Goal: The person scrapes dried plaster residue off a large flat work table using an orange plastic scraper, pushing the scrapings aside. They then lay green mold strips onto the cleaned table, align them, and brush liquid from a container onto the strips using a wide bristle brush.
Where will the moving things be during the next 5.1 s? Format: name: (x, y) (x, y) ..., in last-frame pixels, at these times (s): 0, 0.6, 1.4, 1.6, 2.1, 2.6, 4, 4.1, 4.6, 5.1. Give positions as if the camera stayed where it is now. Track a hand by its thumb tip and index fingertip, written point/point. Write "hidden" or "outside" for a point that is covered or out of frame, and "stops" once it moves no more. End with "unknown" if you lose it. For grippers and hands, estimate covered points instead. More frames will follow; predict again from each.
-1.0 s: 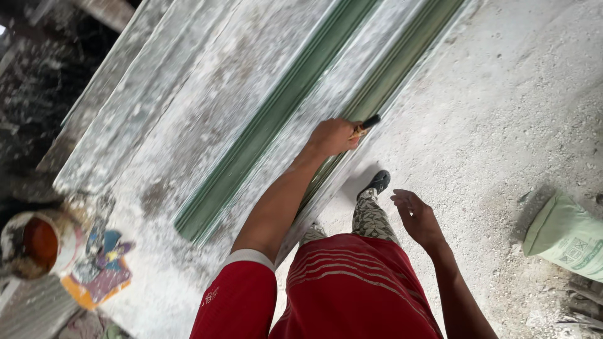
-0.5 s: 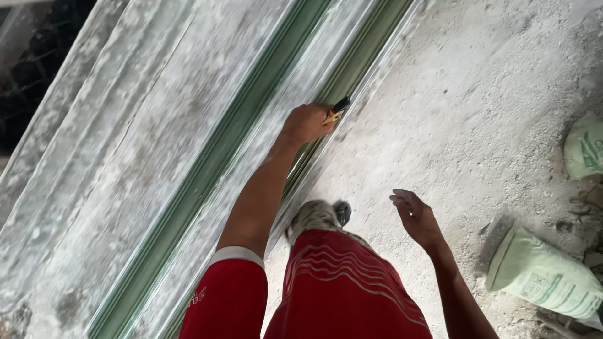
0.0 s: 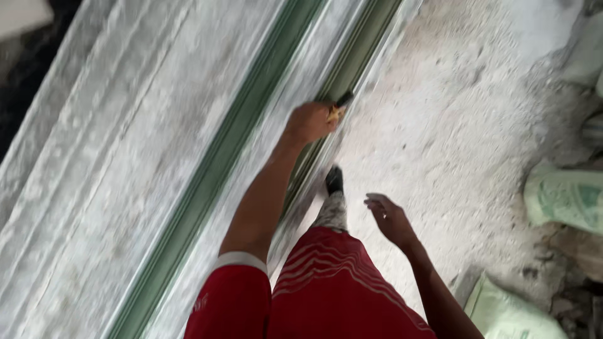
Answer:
bristle brush with black and yellow handle: (337, 109) outside outside outside outside (312, 101) outside outside outside outside
left hand: (337, 123)/(328, 117) outside outside outside outside (319, 104)/(307, 87) outside outside outside outside
right hand: (370, 208)/(368, 198) (430, 31)/(426, 27) outside outside outside outside outside outside outside outside

